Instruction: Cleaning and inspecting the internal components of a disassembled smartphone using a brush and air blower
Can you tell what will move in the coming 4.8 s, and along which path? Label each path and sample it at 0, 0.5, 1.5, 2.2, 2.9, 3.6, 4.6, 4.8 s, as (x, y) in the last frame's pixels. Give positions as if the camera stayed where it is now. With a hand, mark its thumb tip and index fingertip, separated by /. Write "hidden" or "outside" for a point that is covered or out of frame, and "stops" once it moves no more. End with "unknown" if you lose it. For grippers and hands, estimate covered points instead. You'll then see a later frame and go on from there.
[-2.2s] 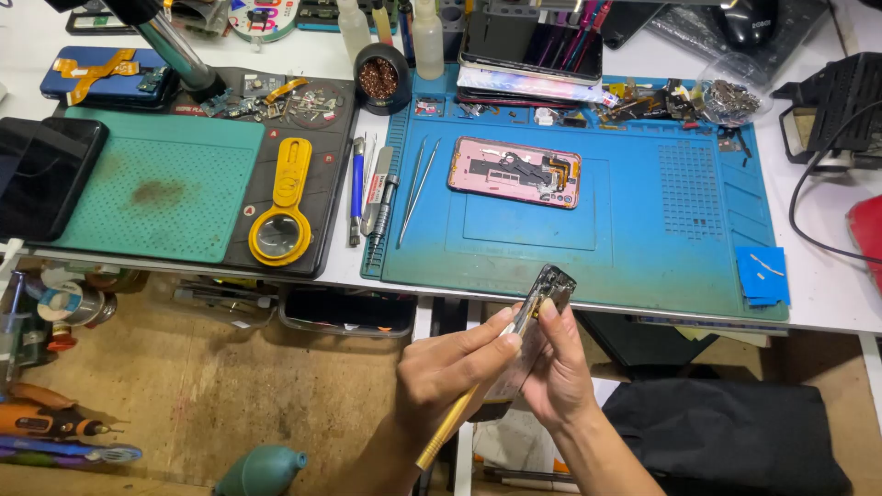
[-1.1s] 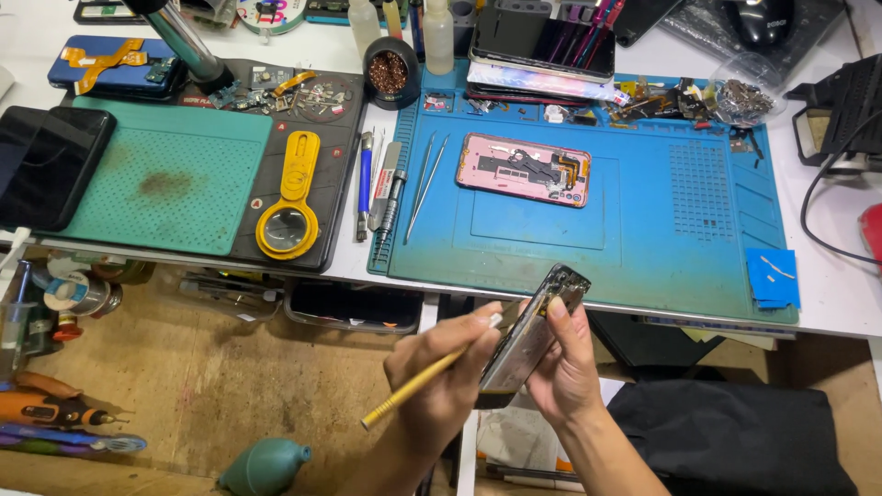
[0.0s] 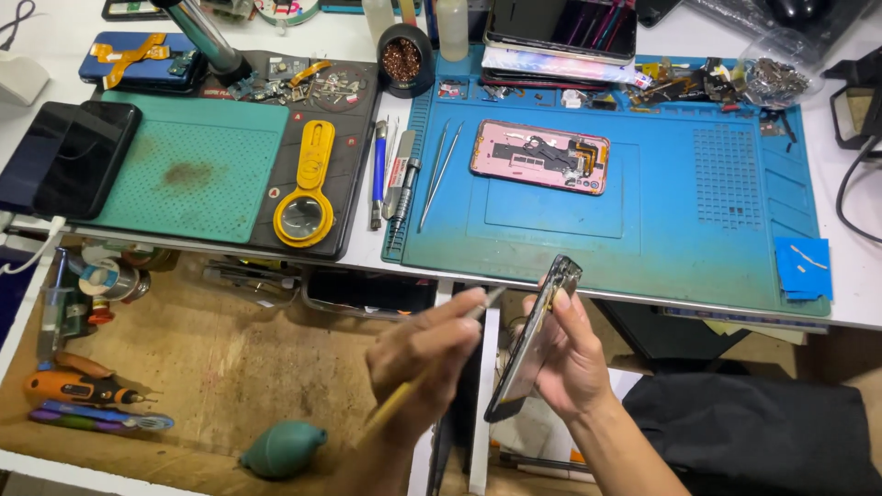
opened black smartphone: (532, 339) (524, 358) (526, 356) (523, 355) (518, 358) stops
gold-handled precision knife: (420, 375) (458, 393) (441, 388) (433, 382) (414, 367) (402, 347) (393, 309) (403, 331)
left hand: (473, 335)/(473, 332) (509, 348)/(508, 343) (500, 351)/(491, 344) (495, 348)/(482, 341) (477, 344)/(466, 335) (464, 336)/(454, 330) (447, 311)/(440, 307) (462, 329)/(450, 321)
right hand: (557, 295)/(548, 285) (547, 310)/(532, 299) (550, 311)/(537, 295) (542, 313)/(536, 298) (540, 312)/(532, 297) (534, 315)/(524, 304) stops

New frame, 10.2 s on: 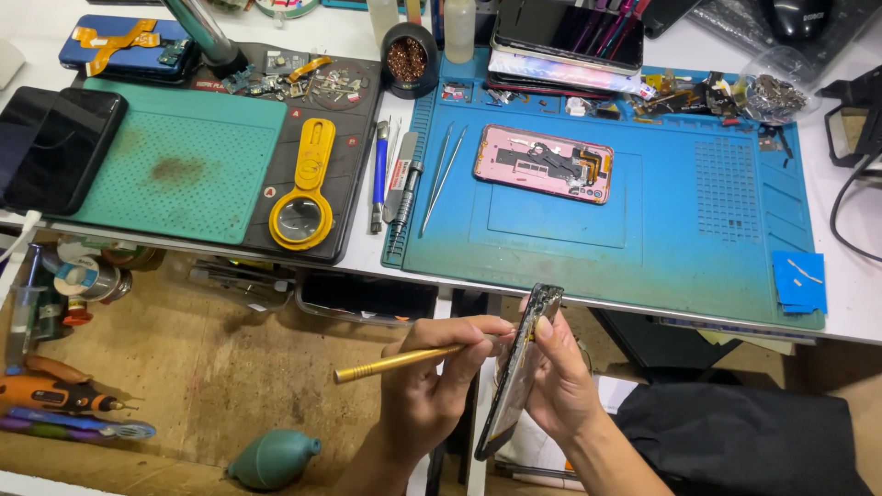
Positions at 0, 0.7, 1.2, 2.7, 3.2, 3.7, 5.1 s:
gold-handled precision knife: (419, 357) (417, 357) (414, 358) (417, 347) (417, 345) (416, 341) (428, 386)
left hand: (483, 347)/(475, 339) (477, 352)/(473, 347) (479, 352)/(471, 345) (473, 353)/(471, 344) (474, 350)/(473, 344) (472, 347)/(473, 341) (491, 364)/(485, 353)

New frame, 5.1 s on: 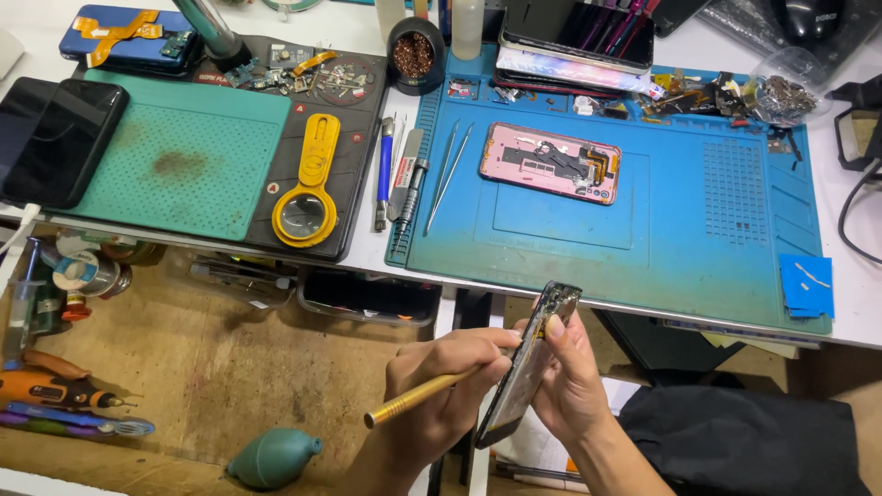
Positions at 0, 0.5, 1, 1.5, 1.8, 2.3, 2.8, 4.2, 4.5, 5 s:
opened black smartphone: (526, 364) (527, 365) (528, 367) (527, 353) (545, 337) (542, 344) (542, 348) (531, 367) (529, 373) (526, 376)
gold-handled precision knife: (434, 387) (424, 347) (433, 349) (382, 339) (390, 383) (342, 413) outside stops
teal rubber air blower: (274, 457) (274, 457) (274, 457) (274, 457) (274, 457) (274, 457) (293, 465) (480, 391) (511, 411) (564, 433)
left hand: (502, 367)/(495, 355) (486, 350)/(487, 346) (485, 352)/(484, 349) (434, 326)/(431, 319) (425, 326)/(403, 340) (340, 395)/(313, 403) (314, 486)/(314, 441) (393, 283)/(429, 331) (398, 277)/(466, 302) (428, 242)/(498, 276)
right hand: (551, 321)/(541, 308) (550, 323)/(545, 313) (550, 322)/(539, 311) (551, 314)/(543, 299) (575, 300)/(573, 292) (568, 306)/(570, 302) (572, 312)/(569, 306) (548, 319)/(546, 313) (553, 323)/(544, 318) (553, 324)/(541, 320)

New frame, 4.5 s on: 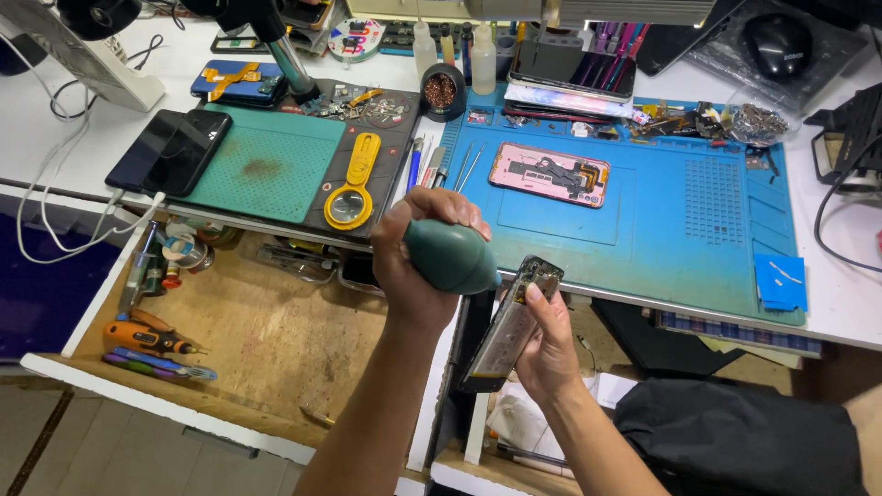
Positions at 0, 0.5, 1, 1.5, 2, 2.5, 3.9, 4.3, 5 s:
opened black smartphone: (511, 324) (510, 328) (511, 327) (540, 311) (540, 312) (541, 314) (532, 321) stops
teal rubber air blower: (451, 256) (462, 234) (455, 261) (395, 352) (373, 420) stops
blue double-ended brush: (415, 164) (415, 164) (415, 164) (415, 164) (415, 164) hidden (418, 290) (456, 309) (427, 294)
left hand: (400, 201)/(444, 225) (417, 175)/(461, 201) (418, 206)/(459, 238) (412, 325)/(404, 341) (405, 187)/(411, 185) (410, 168)/(411, 162) (433, 287)/(450, 275) (492, 317)/(491, 294) (447, 318)/(445, 274)
right hand: (530, 282)/(526, 282) (532, 285)/(524, 285) (534, 288)/(526, 289) (573, 278)/(562, 282) (574, 275)/(550, 280) (574, 278)/(558, 278) (560, 289)/(554, 289) (561, 291)/(555, 283) (567, 288)/(550, 290)

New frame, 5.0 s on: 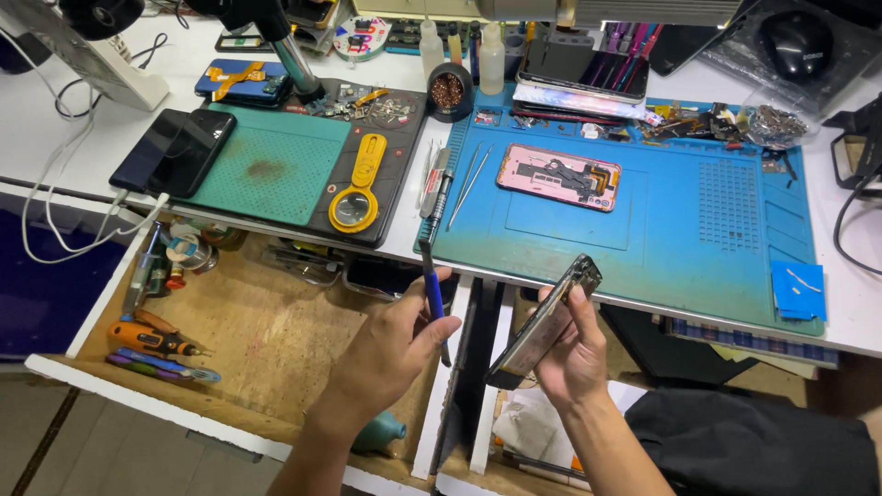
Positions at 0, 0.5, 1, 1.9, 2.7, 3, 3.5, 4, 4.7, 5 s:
opened black smartphone: (543, 322) (538, 323) (535, 326) (534, 329) (531, 333) (538, 345) (551, 355) (556, 354) (529, 312) (529, 315)
blue double-ended brush: (434, 296) (412, 290) (430, 318) (506, 279) (490, 262) (432, 258) (392, 263) (389, 260) (469, 256) (464, 255)
left hand: (454, 320)/(452, 275) (413, 307)/(421, 271) (458, 317)/(476, 292) (532, 303)/(522, 301) (524, 273)/(522, 276) (459, 260)/(474, 267) (426, 267)/(440, 275) (425, 264)/(436, 274) (516, 286)/(476, 286) (509, 281)/(477, 282)
right hand: (576, 290)/(559, 292) (570, 289)/(553, 287) (560, 295)/(552, 283) (562, 295)/(553, 293) (559, 289)/(547, 283) (570, 300)/(547, 284) (578, 306)/(543, 293) (585, 308)/(543, 291) (539, 286)/(545, 278) (539, 283)/(545, 276)

